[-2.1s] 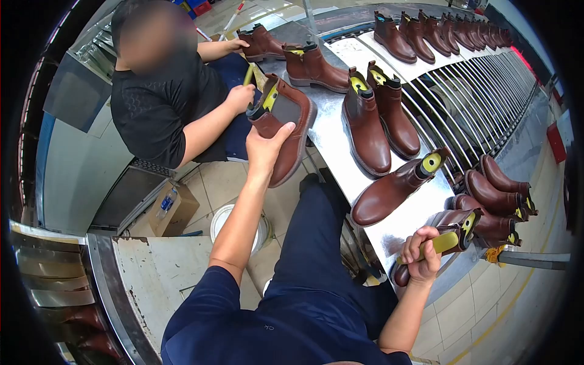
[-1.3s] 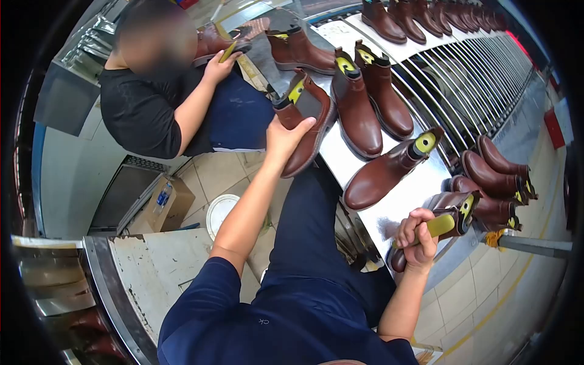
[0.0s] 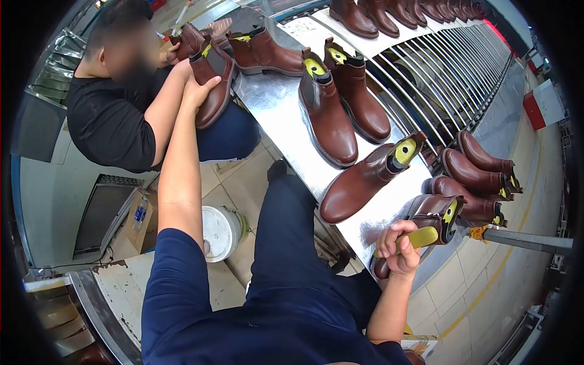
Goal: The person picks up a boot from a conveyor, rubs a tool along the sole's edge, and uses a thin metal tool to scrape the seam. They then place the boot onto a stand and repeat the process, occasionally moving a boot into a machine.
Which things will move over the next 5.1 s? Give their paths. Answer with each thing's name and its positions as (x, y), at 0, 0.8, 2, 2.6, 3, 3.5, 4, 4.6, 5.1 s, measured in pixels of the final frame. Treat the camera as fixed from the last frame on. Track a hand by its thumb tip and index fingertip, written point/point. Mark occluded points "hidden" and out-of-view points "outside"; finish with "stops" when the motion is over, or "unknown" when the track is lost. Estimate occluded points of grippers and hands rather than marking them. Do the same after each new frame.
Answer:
olive-green rubbing tool: (413, 240) (412, 242) (414, 237) (416, 236) (416, 236) (416, 236) (433, 249) (418, 268) (433, 254)
brown leather ankle boot: (212, 80) (212, 58) (212, 58) (212, 58) (212, 58) (212, 58) hidden hidden hidden
brown leather ankle boot: (365, 181) (377, 176) (224, 80) (233, 73) (246, 81) (246, 81) hidden hidden hidden
brown leather ankle boot: (263, 54) (263, 54) (263, 54) (263, 54) (263, 54) (266, 47) (353, 108) (376, 192) (376, 192)
brown leather ankle boot: (427, 221) (427, 221) (427, 221) (427, 221) (427, 221) (427, 221) (427, 221) (431, 229) (413, 250)
left hand: (219, 77)/(207, 68) (368, 200)/(358, 168) (232, 79)/(205, 68) (242, 85)/(211, 85) (274, 73)/(255, 65) (270, 33)/(246, 26) (369, 105)/(339, 62) (420, 259)/(431, 221) (403, 282)/(419, 244)
right hand: (407, 243)/(394, 226) (406, 243)/(393, 226) (407, 241)/(393, 226) (406, 242)/(392, 228) (405, 243)/(392, 228) (402, 242)/(392, 229) (426, 260)/(408, 249) (442, 256)/(441, 240) (457, 246)/(451, 230)

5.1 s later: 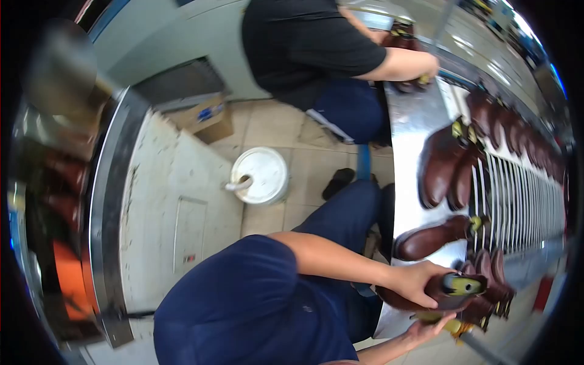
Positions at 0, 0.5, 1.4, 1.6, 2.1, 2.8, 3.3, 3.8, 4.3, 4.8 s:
olive-green rubbing tool: (431, 316) (415, 287) (442, 283) (430, 269) (446, 263) (451, 260) (449, 261) (449, 258) (444, 259) (457, 268)
brown leather ankle boot: (438, 292) (383, 247) (413, 120) (427, 108) (423, 112) stops
brown leather ankle boot: hidden hidden hidden hidden hidden (69, 172) (85, 140) (97, 147) hidden hidden
left hand: (431, 304)/(458, 281) (376, 263)/(404, 237) (417, 132)/(417, 108) (437, 117)/(438, 95) (418, 153)/(417, 126) (84, 172)/(69, 184) (82, 141)/(76, 145) (100, 139)/(93, 130) (90, 124)/(85, 123) (130, 115)/(125, 104)
right hand: (453, 319)/(454, 307) (419, 275)/(424, 254) (439, 276)/(448, 271) (429, 272)/(442, 262) (442, 264)/(448, 255) (448, 259)/(456, 250) (447, 264)/(455, 253) (447, 260)/(455, 250) (443, 260)/(451, 252) (460, 260)/(467, 260)

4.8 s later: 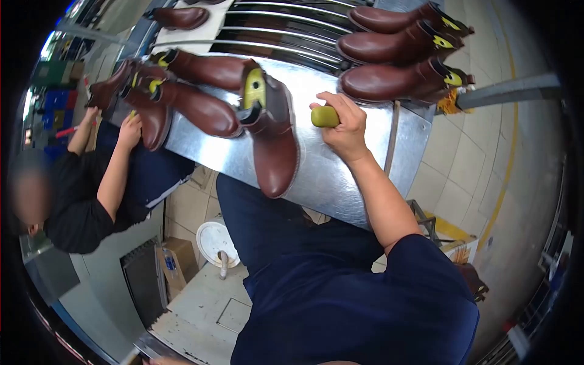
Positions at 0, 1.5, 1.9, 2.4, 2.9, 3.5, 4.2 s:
olive-green rubbing tool: (326, 116) (300, 126) (286, 137) (289, 123) (303, 106) (309, 108) (306, 111)
brown leather ankle boot: (271, 135) (254, 194) (258, 193) (264, 201) (256, 195) (167, 284) outside
left hand: (147, 356)/(141, 356) (265, 213)/(241, 180) (260, 207)/(239, 179) (251, 207)/(247, 187) (250, 204)/(241, 179) (164, 287)/(155, 283) outside
right hand: (315, 107)/(318, 97) (299, 100)/(280, 112) (278, 124)/(267, 134) (297, 96)/(278, 113) (297, 84)/(287, 99) (290, 95)/(290, 101) (288, 98)/(288, 101)

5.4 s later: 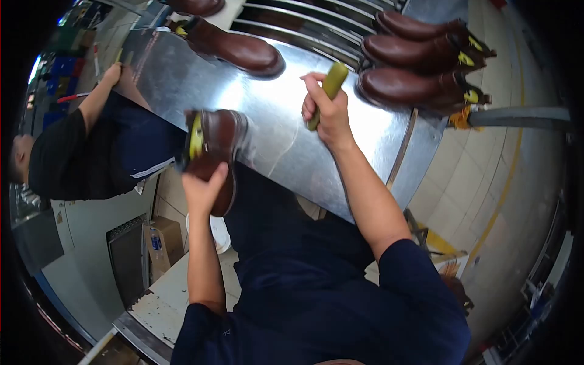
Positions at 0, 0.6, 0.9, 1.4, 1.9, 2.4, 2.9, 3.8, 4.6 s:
olive-green rubbing tool: (327, 94) (293, 108) (278, 107) (270, 105) (275, 108) (329, 116) (343, 123) (258, 92) (311, 119)
brown leather ankle boot: (212, 153) (241, 183) (244, 184) (253, 181) (247, 179) (262, 168) (260, 165) (259, 175) (260, 188)
left hand: (223, 166)/(212, 153) (252, 204)/(231, 164) (251, 201)/(228, 165) (248, 198)/(227, 165) (238, 193)/(231, 164) (245, 180)/(262, 162) (255, 173)/(256, 153) (253, 185)/(258, 171) (271, 208)/(240, 176)
right hand: (310, 82)/(302, 84) (282, 84)/(272, 88) (276, 81)/(269, 93) (276, 73)/(263, 87) (280, 80)/(265, 95) (320, 90)/(310, 85) (331, 102)/(314, 107) (227, 94)/(232, 98) (326, 92)/(300, 107)

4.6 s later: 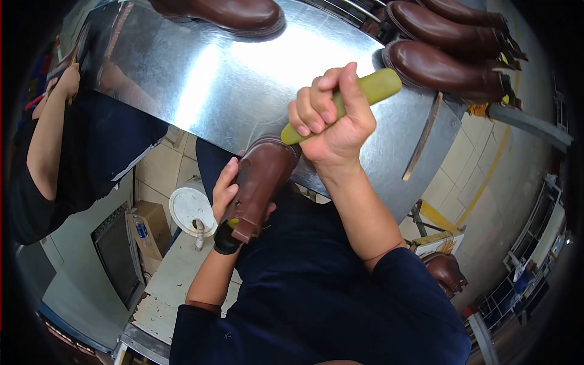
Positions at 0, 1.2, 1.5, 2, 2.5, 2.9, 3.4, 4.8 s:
olive-green rubbing tool: (341, 106) (293, 86) (267, 92) (291, 97) (270, 94) (305, 112) (334, 104) (399, 121)
brown leather ankle boot: (258, 182) (258, 188) (258, 189) (257, 189) (255, 190) (256, 190) (257, 185) (273, 193)
left hand: (276, 209)/(234, 177) (251, 193)/(234, 183) (244, 194)/(235, 184) (243, 194)/(234, 184) (243, 191)/(233, 184) (245, 192)/(235, 184) (276, 213)/(238, 170) (249, 201)/(286, 187)
right hand: (363, 68)/(328, 87) (285, 54)/(270, 84) (260, 67)/(251, 97) (292, 66)/(278, 94) (271, 60)/(256, 93) (327, 70)/(294, 99) (333, 66)/(309, 98) (387, 100)/(377, 101)

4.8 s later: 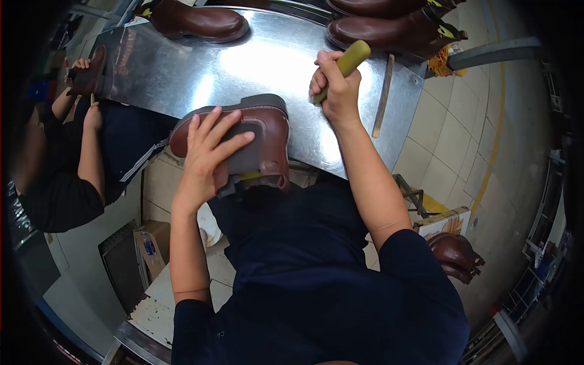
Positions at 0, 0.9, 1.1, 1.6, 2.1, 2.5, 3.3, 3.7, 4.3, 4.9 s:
olive-green rubbing tool: (340, 70) (240, 55) (234, 57) (271, 51) (238, 46) (335, 66) (325, 66) (322, 66) (317, 63) (309, 68)
brown leather ankle boot: (242, 144) (239, 148) (237, 147) (237, 140) (236, 134) (244, 117) (246, 115) (243, 115) (241, 114) (229, 116)
left hand: (224, 157)/(250, 134) (236, 164)/(252, 145) (234, 161)/(250, 144) (238, 162)/(248, 135) (221, 150)/(247, 122) (220, 126)/(231, 88) (231, 131)/(232, 87) (236, 135)/(229, 87) (226, 132)/(226, 89) (222, 143)/(217, 96)
right hand: (322, 54)/(319, 61) (210, 47)/(216, 53) (206, 47)/(213, 54) (248, 35)/(250, 49) (208, 41)/(217, 51) (320, 43)/(316, 55) (310, 49)/(304, 60) (304, 48)/(299, 56) (298, 48)/(295, 55) (295, 50)/(293, 55)

